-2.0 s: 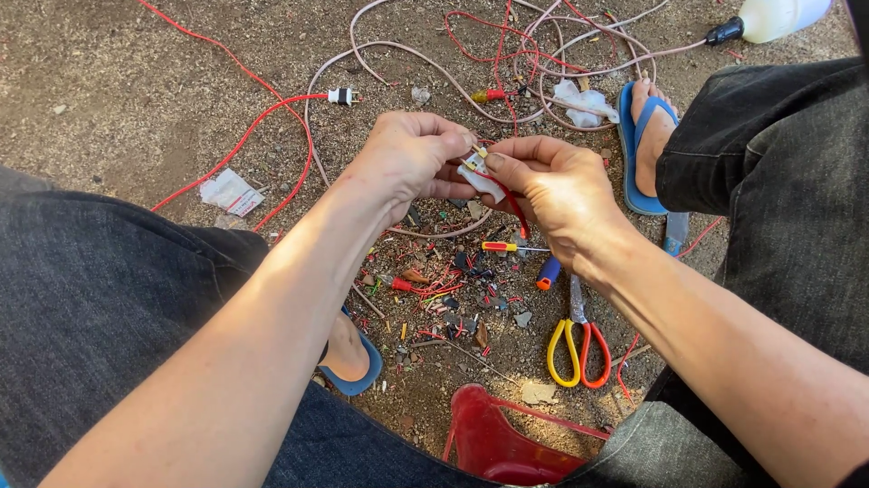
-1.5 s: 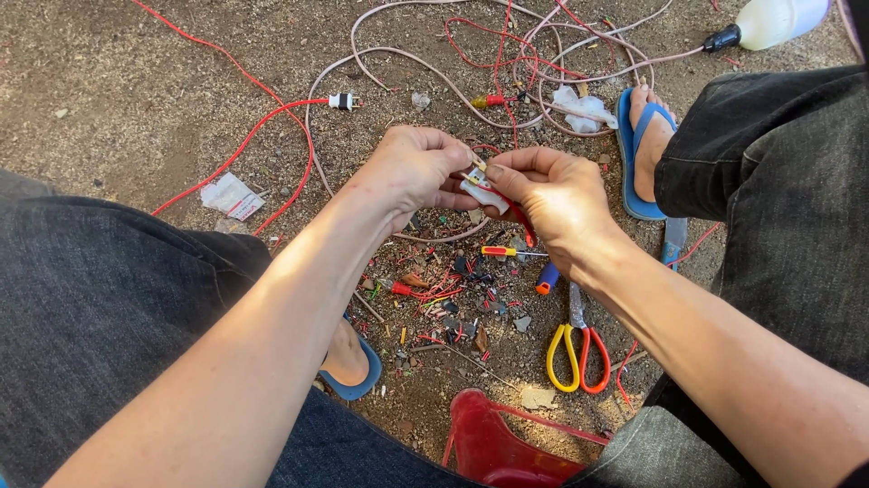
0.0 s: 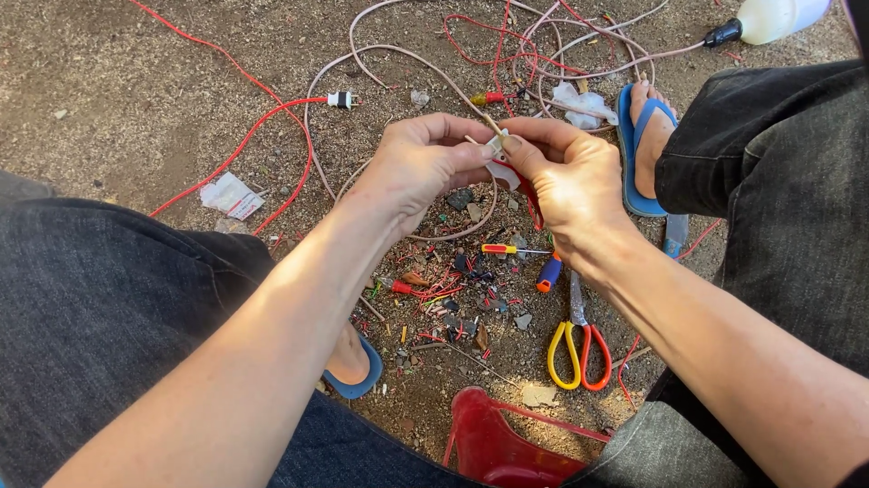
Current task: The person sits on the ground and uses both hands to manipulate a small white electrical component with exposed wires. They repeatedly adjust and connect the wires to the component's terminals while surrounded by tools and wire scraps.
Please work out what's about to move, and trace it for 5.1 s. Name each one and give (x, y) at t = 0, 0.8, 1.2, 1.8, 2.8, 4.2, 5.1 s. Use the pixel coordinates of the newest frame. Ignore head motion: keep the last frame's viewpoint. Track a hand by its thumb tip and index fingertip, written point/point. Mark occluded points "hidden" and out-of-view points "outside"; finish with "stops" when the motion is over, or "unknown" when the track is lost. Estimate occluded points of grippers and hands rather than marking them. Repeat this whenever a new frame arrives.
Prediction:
white electrical plug with attached red wire: (500, 159) (496, 161) (495, 163) (499, 163) (499, 159) (484, 171) (483, 169)
left hand: (491, 151)/(486, 136) (487, 134)/(491, 126) (482, 130)/(489, 132) (492, 155)/(485, 142) (492, 153)/(482, 141) (485, 129)/(480, 135) (468, 131)/(469, 144)
right hand: (505, 139)/(508, 126) (501, 139)/(505, 131) (501, 144)/(504, 138) (506, 141)/(510, 135) (507, 139)/(510, 131) (493, 155)/(499, 144) (494, 145)/(485, 135)

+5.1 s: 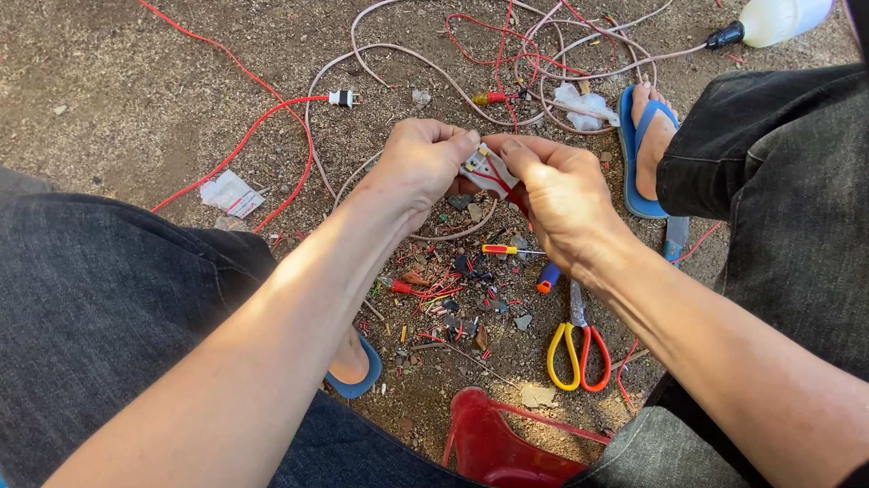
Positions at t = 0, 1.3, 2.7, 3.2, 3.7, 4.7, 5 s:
white electrical plug with attached red wire: (486, 169) (472, 169) (477, 192) (487, 177) (488, 180) (501, 162) (496, 156)
left hand: (471, 131)/(471, 144) (462, 134)/(461, 143) (471, 156)/(467, 158) (482, 135)/(473, 145) (482, 135)/(474, 145) (494, 158)/(492, 151) (489, 157)/(499, 149)
right hand: (497, 145)/(489, 135) (491, 163)/(492, 159) (477, 170)/(483, 173) (490, 155)/(497, 155) (488, 156)/(493, 158) (496, 136)/(502, 129) (497, 134)/(502, 120)

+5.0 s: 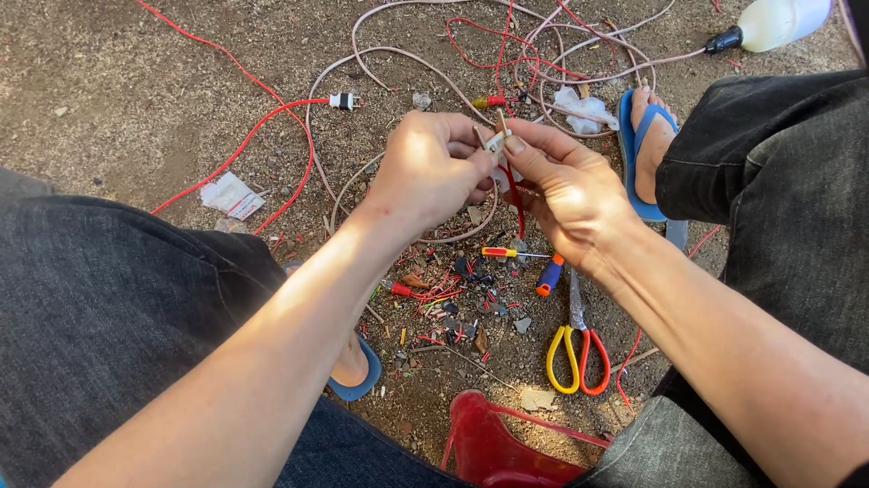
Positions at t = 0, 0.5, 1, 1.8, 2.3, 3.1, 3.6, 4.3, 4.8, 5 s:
white electrical plug with attached red wire: (498, 157) (505, 155) (500, 158) (498, 179) (497, 174) (492, 178) (487, 182) stops
left hand: (490, 158)/(500, 150) (496, 153)/(503, 146) (486, 158)/(498, 151) (485, 171)/(488, 165) (491, 161)/(488, 153) (492, 152)/(483, 156) (488, 142)/(479, 146) (485, 143)/(478, 149) stops
right hand: (500, 135)/(504, 122) (512, 130)/(514, 114) (504, 138)/(507, 119) (504, 154)/(502, 154) (502, 147)/(503, 143) (496, 145)/(497, 142) (493, 151)/(492, 146) (493, 154)/(501, 158) (484, 156)/(487, 159) (484, 156)/(485, 159)

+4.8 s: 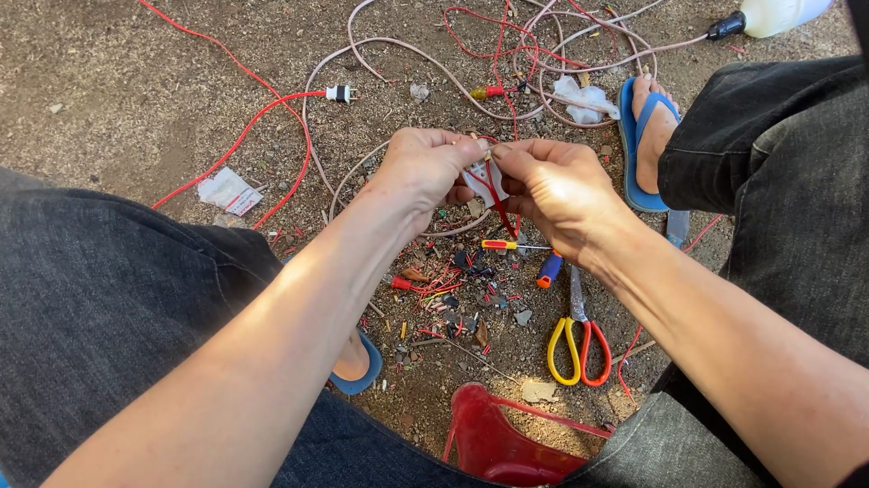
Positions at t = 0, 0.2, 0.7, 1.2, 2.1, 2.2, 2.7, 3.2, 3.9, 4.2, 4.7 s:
white electrical plug with attached red wire: (482, 176) (483, 178) (486, 175) (485, 181) (499, 170) (498, 172) (496, 179) (492, 178) (483, 176) stops
left hand: (481, 143)/(476, 151) (481, 141)/(480, 149) (479, 136)/(480, 142) (480, 139)/(481, 143) (484, 153)/(477, 132) (485, 155)/(477, 129) (486, 158)/(486, 136) (488, 143)/(488, 140) (479, 140)/(471, 144) stops
right hand: (482, 152)/(485, 154) (482, 151)/(483, 154) (487, 141)/(489, 146) (488, 147)/(492, 153) (505, 139)/(497, 140) (504, 141)/(497, 141) (498, 148)/(489, 140) (494, 145)/(488, 137) (492, 146)/(488, 143) (493, 155)/(489, 154) (486, 157)/(489, 162)

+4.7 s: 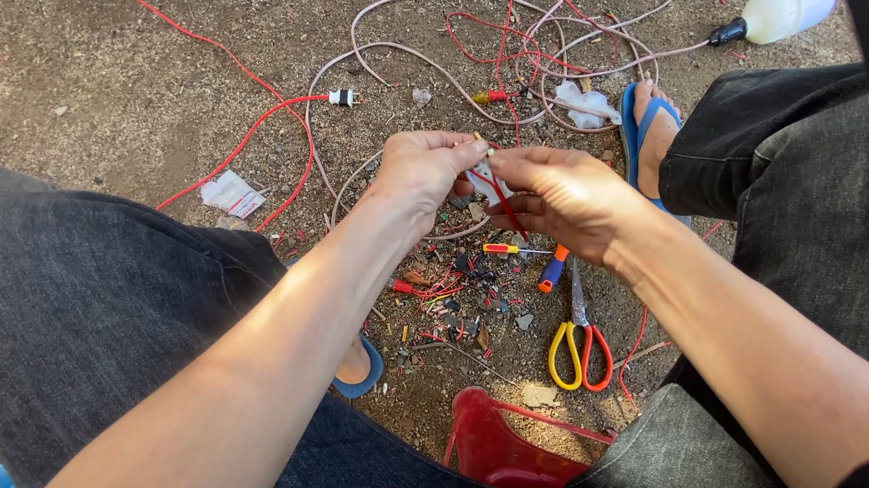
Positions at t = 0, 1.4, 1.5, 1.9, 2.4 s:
left hand: (480, 144)/(474, 145) (480, 137)/(474, 138) (483, 140)/(476, 139) (481, 148)/(478, 147) (479, 140)/(487, 158)
right hand: (488, 161)/(491, 166) (498, 141)/(494, 159) (494, 149)/(493, 162) (488, 157)/(490, 168) (499, 162)/(492, 172)

